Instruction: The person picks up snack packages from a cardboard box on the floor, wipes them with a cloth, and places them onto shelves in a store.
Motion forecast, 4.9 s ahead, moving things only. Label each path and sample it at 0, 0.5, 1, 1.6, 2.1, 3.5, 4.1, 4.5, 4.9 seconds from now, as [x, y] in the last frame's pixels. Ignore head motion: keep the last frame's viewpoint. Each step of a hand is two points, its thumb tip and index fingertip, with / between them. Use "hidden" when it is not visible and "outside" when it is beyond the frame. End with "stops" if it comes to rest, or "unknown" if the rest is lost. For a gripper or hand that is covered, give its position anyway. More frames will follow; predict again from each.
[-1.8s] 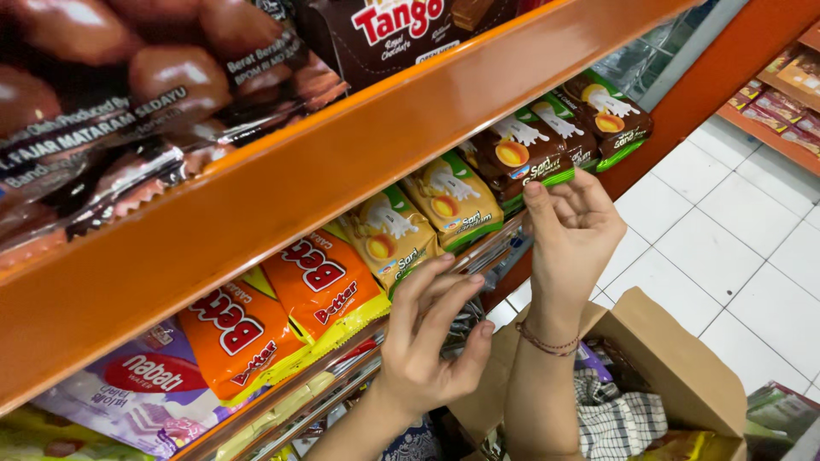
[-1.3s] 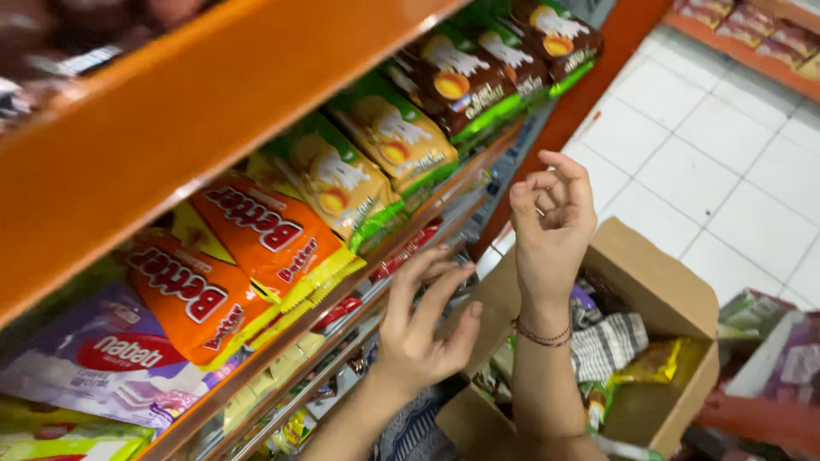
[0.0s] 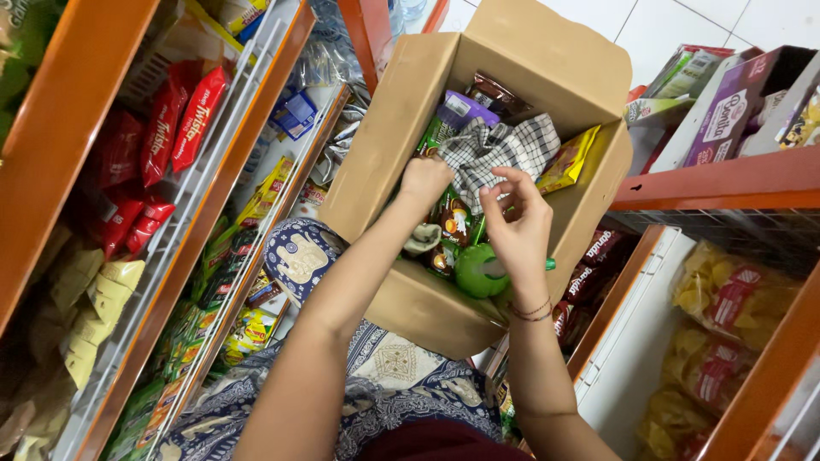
green Sari Gandum biscuit pack: [438, 143] [438, 204] [453, 210] [246, 238] outside outside outside hidden hidden
pale green cloth: [422, 237] [422, 237] [422, 237] [422, 237] [422, 237] [422, 237] [422, 237] [422, 237] [376, 205]
left hand: [436, 173]/[436, 176] [414, 178]/[419, 163] [399, 329]/[401, 311] [351, 382]/[297, 360] [201, 337]/[153, 332] outside [55, 59]/outside [371, 173]/[359, 131] [413, 200]/[414, 196]
right hand: [484, 191]/[493, 174] [500, 189]/[507, 159] [471, 193]/[441, 165] [351, 336]/[358, 240] [314, 167]/[319, 103] outside outside outside [509, 133]/[513, 124]

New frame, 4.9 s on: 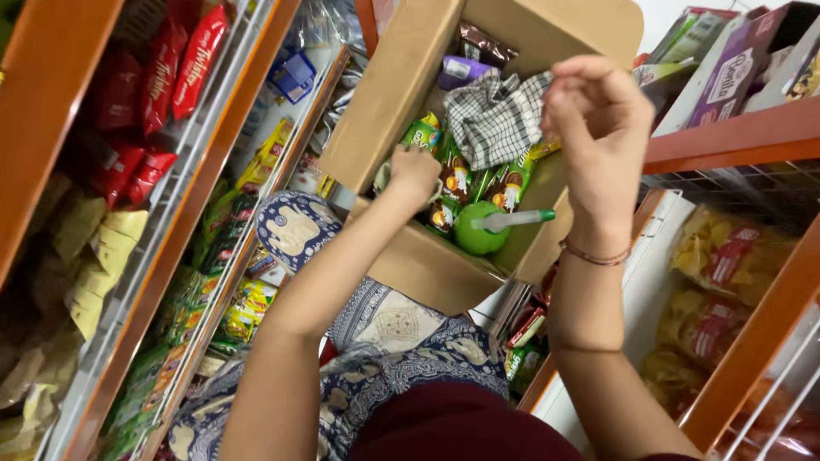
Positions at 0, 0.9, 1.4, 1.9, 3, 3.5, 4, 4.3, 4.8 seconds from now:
green Sari Gandum biscuit pack: [420, 136] [412, 152] [405, 156] [396, 145] [133, 394] [251, 441] [147, 411] outside outside
pale green cloth: [388, 179] [332, 236] [301, 254] [234, 281] outside outside outside outside outside
left hand: [426, 175]/[427, 172] [283, 276]/[303, 186] [223, 267]/[285, 217] [225, 294]/[218, 243] outside outside outside outside outside
right hand: [552, 88]/[557, 79] [385, 173]/[413, 135] [385, 175]/[402, 166] [378, 227]/[402, 174] [274, 432]/[227, 350] [259, 381]/[246, 346] [229, 363]/[181, 328] [237, 417]/[151, 389] [185, 416]/[141, 408]

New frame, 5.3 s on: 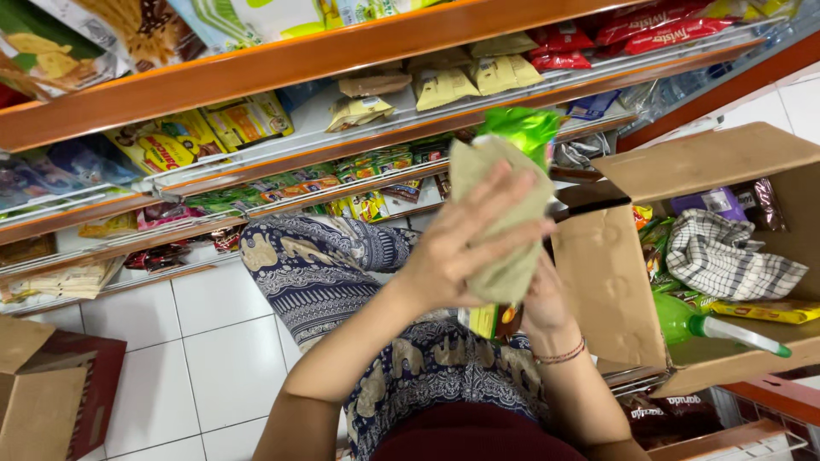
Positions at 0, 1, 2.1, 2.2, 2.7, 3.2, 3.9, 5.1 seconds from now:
green Sari Gandum biscuit pack: [515, 205] [728, 314] outside outside [748, 325] [642, 305] [597, 217] [641, 253]
pale green cloth: [500, 218] [720, 204] [684, 246] [684, 246] hidden hidden hidden hidden
black-and-white checkered cloth: [728, 259] [728, 259] [784, 292] outside outside [691, 221] [592, 126] [722, 107]
left hand: [515, 294]/[537, 238] [707, 231]/[719, 200] [763, 288]/[793, 282] [784, 308]/outside [801, 322]/outside [653, 299]/[730, 266] [624, 200]/[598, 113] [699, 148]/[714, 98]
right hand: [530, 246]/[505, 232] [733, 359]/[688, 306] outside outside [745, 329]/[728, 298] [660, 287]/[649, 254] [584, 273]/[626, 232] [659, 280]/[637, 245]

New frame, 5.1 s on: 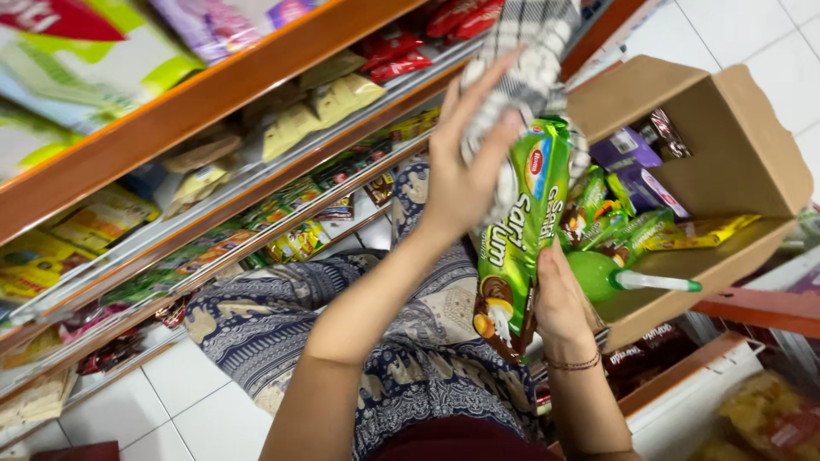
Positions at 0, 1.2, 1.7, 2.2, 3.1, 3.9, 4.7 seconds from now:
green Sari Gandum biscuit pack: [519, 230] [531, 194] outside outside outside outside outside
black-and-white checkered cloth: [525, 77] [566, 199] stops
left hand: [512, 126]/[507, 74] [588, 149]/[549, 41] [571, 6]/outside outside outside outside [639, 228]/[648, 217]
right hand: [546, 248]/[527, 215] [553, 285]/[551, 218] [704, 93]/[763, 58] outside outside outside [706, 217]/[715, 212]

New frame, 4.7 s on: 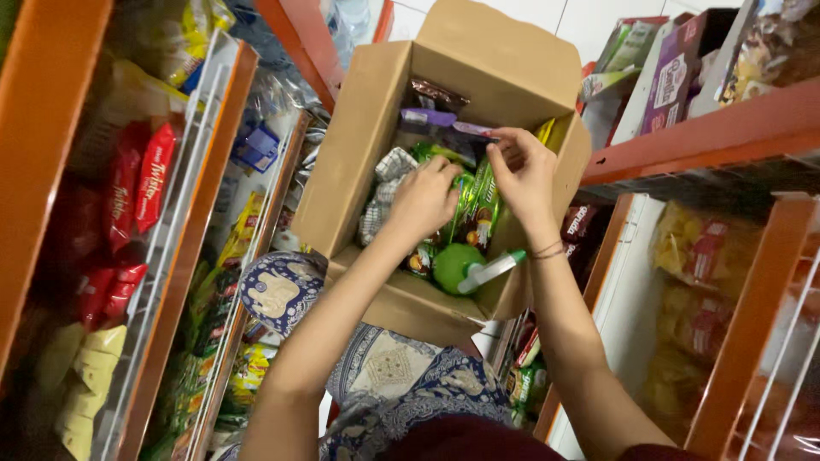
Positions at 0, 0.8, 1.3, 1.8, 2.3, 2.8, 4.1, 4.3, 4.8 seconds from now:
green Sari Gandum biscuit pack: [455, 205] [468, 187] [414, 191] [343, 229] [15, 109] outside outside outside hidden
left hand: [454, 196]/[456, 176] [462, 190]/[444, 189] [367, 224]/[360, 202] [244, 271]/[172, 194] [109, 397]/outside [72, 311]/outside outside outside [331, 223]/[310, 200]
right hand: [492, 146]/[495, 136] [498, 143]/[499, 134] [463, 174]/[472, 119] [459, 222]/[446, 184] [243, 215]/[235, 147] outside/[13, 91] outside outside [414, 179]/[410, 159]

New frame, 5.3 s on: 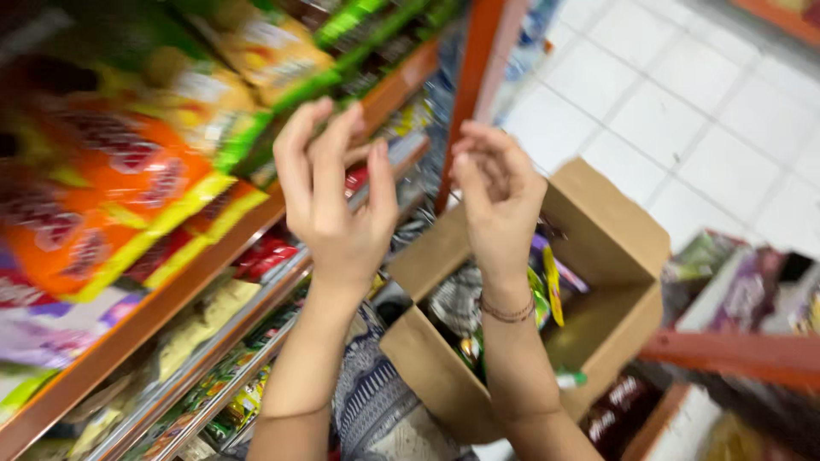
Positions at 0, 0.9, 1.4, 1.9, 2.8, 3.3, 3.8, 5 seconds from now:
green Sari Gandum biscuit pack: hidden [264, 193] [358, 33] outside outside hidden hidden hidden
green Sari Gandum biscuit pack: [482, 281] [482, 281] [482, 281] [482, 281] [482, 281] [482, 281] [482, 281] [572, 257]
black-and-white checkered cloth: [457, 298] [457, 298] [457, 298] [457, 298] [457, 298] [457, 298] [460, 250] [479, 276]
left hand: [374, 145]/[353, 114] [241, 306]/[147, 296] [290, 193]/[243, 148] [304, 99]/[264, 31] [301, 55]/[240, 6] [452, 250]/[450, 228] [461, 276]/[459, 271] [516, 265]/[525, 235]
right hand: [462, 162]/[466, 135] [376, 58]/outside [415, 114]/[490, 92] [319, 39]/outside outside [519, 165]/[532, 151] [507, 265]/[514, 250] [582, 257]/[556, 241]

